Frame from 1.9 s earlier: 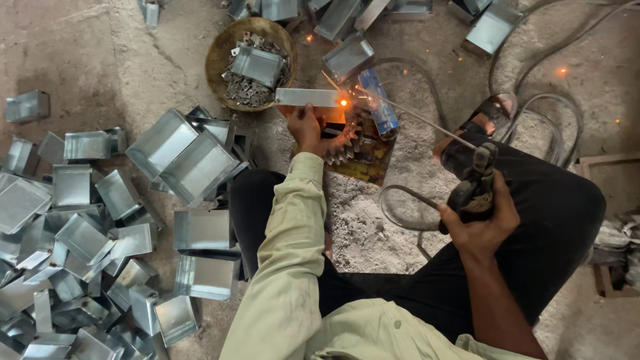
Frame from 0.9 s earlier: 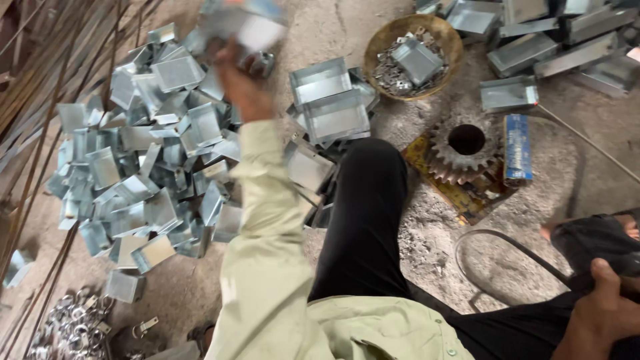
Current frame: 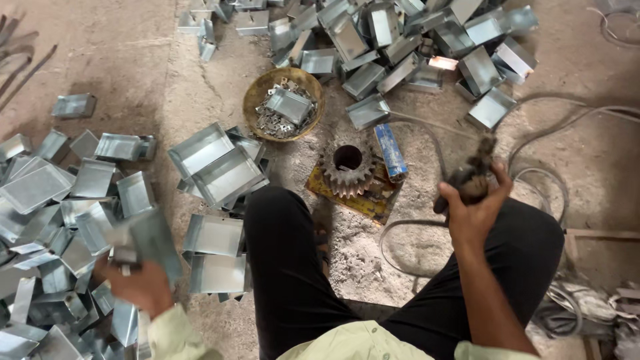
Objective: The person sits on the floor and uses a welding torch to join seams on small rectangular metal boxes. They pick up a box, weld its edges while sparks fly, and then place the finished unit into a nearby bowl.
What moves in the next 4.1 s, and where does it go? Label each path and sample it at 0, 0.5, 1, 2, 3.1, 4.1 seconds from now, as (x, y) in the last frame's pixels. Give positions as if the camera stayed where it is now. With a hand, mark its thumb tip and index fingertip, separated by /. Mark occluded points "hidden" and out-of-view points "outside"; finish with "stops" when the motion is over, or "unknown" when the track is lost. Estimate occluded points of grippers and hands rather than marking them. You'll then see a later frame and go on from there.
welding electrode holder with rod: (468, 183) (457, 170) (453, 164) (453, 171) stops
rectangular sheet metal box: (145, 245) (337, 137) (343, 136) stops
left hand: (142, 247)/(119, 252) (323, 129)/(326, 125) (334, 139)/(334, 127) (333, 135)/(332, 121) (327, 112)/(325, 107) (328, 129)/(334, 140)
right hand: (442, 186)/(494, 166) (432, 181)/(470, 152) (432, 179)/(468, 151) (432, 182)/(466, 155) (433, 183)/(465, 158) (435, 182)/(469, 154)

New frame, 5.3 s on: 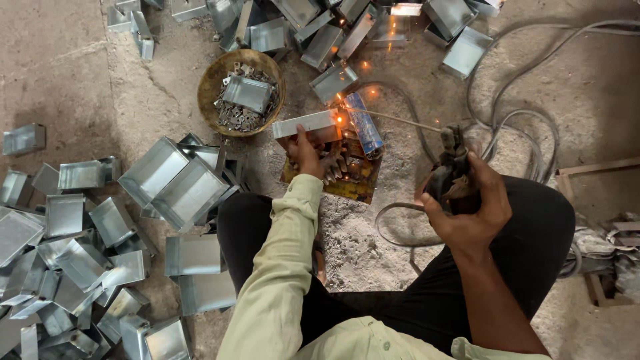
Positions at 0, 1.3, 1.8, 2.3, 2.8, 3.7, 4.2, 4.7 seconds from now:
welding electrode holder with rod: (454, 175) (416, 177) (406, 176) (407, 176) (408, 176) (424, 173) (432, 174) (432, 174)
rectangular sheet metal box: (307, 129) (303, 129) (299, 130) (299, 130) (299, 130) (306, 128) (315, 145) (306, 122)
left hand: (299, 127)/(303, 127) (294, 116)/(299, 114) (282, 110)/(288, 100) (259, 90)/(255, 77) (259, 89)/(255, 77) (312, 134)/(297, 127) (315, 134)/(309, 114) (299, 119)/(302, 116)
right hand: (427, 192)/(471, 157) (393, 195)/(428, 163) (385, 193)/(414, 162) (386, 191)/(418, 161) (387, 192)/(418, 161) (399, 188)/(440, 158) (404, 188)/(448, 158) (406, 188)/(445, 158)

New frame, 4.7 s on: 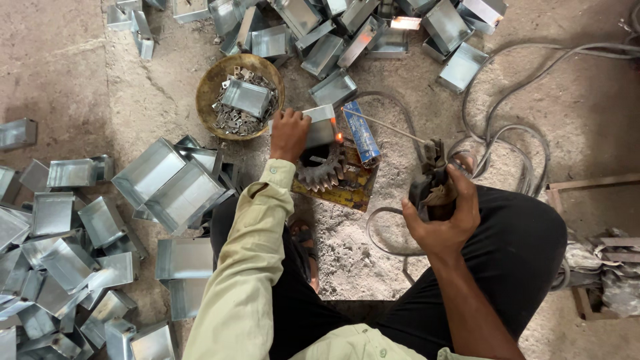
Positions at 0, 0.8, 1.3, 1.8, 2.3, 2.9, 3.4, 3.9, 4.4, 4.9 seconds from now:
welding electrode holder with rod: (434, 184) (425, 186) (423, 186) (423, 185) (429, 183) (436, 184) (448, 186) (414, 191) (410, 187) (407, 186)
rectangular sheet metal box: (310, 127) (306, 123) (306, 123) (307, 124) (306, 123) (305, 120) (313, 105) (303, 138) stops
left hand: (303, 124)/(305, 122) (311, 143)/(307, 124) (314, 150)/(307, 122) (312, 144)/(308, 122) (317, 139)/(309, 124) (308, 124)/(292, 128) (292, 110)/(297, 108) (293, 126)/(296, 123) (279, 95)/(279, 89) (270, 92)/(273, 91)
right hand: (407, 197)/(448, 169) (402, 202)/(437, 171) (400, 200)/(437, 171) (401, 199)/(434, 172) (405, 199)/(442, 171) (410, 197)/(450, 168) (417, 196)/(469, 171) (391, 206)/(428, 176) (387, 205)/(420, 175) (387, 201)/(418, 172)

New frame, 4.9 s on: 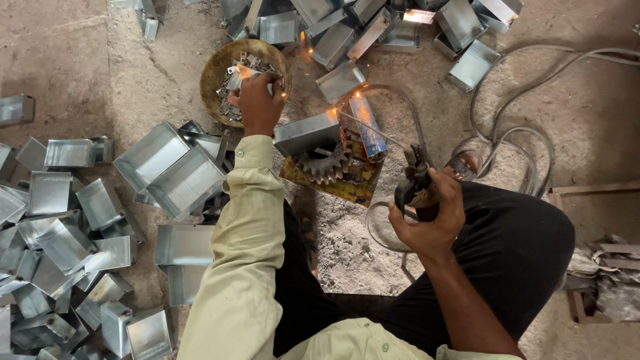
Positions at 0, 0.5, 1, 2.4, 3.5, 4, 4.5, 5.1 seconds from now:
welding electrode holder with rod: (418, 186) (418, 186) (434, 186) (446, 182) (446, 205) (442, 203) (442, 205) (447, 202)
rectangular sheet metal box: (187, 284) (187, 284) (187, 284) (203, 298) (315, 171) (328, 141) (332, 143) (344, 141)
left hand: (278, 83)/(281, 81) (278, 84)/(279, 80) (268, 73)/(266, 65) (193, 267)/(193, 276) (300, 139)/(309, 126) (313, 143)/(310, 127) (315, 139)/(309, 127) (317, 136)/(310, 128)
right hand: (396, 200)/(431, 172) (398, 201)/(432, 173) (405, 199)/(451, 172) (422, 193)/(459, 173) (419, 213)/(461, 188) (414, 216)/(455, 186) (417, 219)/(459, 190) (422, 217)/(464, 185)

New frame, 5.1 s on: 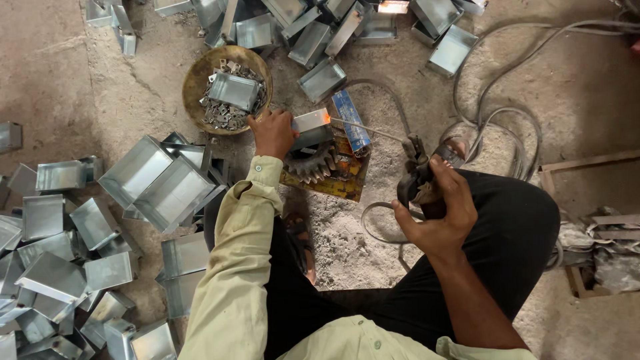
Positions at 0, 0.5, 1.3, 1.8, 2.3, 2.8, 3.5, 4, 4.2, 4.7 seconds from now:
welding electrode holder with rod: (421, 180) (420, 177) (400, 193) (477, 167) (422, 181) (424, 180) (421, 179) (427, 176) (427, 174) (422, 177)
left hand: (297, 130)/(289, 123) (296, 133)/(288, 123) (297, 135)/(289, 122) (296, 133)/(288, 123) (297, 134)/(288, 120) (289, 115)/(291, 111) (297, 133)/(291, 120) (298, 128)/(289, 120) (293, 126)/(290, 118) (296, 132)/(288, 120)
right hand: (399, 198)/(434, 161) (397, 196)/(433, 159) (381, 212)/(410, 177) (460, 165)/(498, 147) (400, 197)/(437, 163) (399, 199)/(437, 165) (398, 198)/(434, 165) (398, 197)/(433, 162) (404, 193)/(444, 160) (398, 194)/(434, 159)

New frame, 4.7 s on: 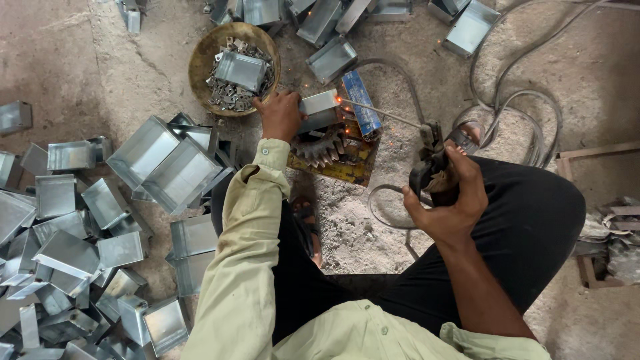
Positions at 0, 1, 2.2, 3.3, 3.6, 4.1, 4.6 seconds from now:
welding electrode holder with rod: (434, 168) (442, 167) (454, 166) (413, 169) (412, 167) (406, 167) (407, 164)
rectangular sheet metal box: (316, 110) (316, 108) (320, 119) (301, 111) stops
left hand: (305, 116)/(297, 103) (307, 113)/(297, 96) (307, 123)/(321, 107) (279, 97)/(266, 63) (267, 87)/(253, 57) stops
right hand: (408, 184)/(448, 149) (415, 182)/(461, 149) (425, 178)/(473, 149) (390, 184)/(426, 152) (388, 183)/(425, 153) (384, 183)/(420, 150) (384, 183)/(420, 149)

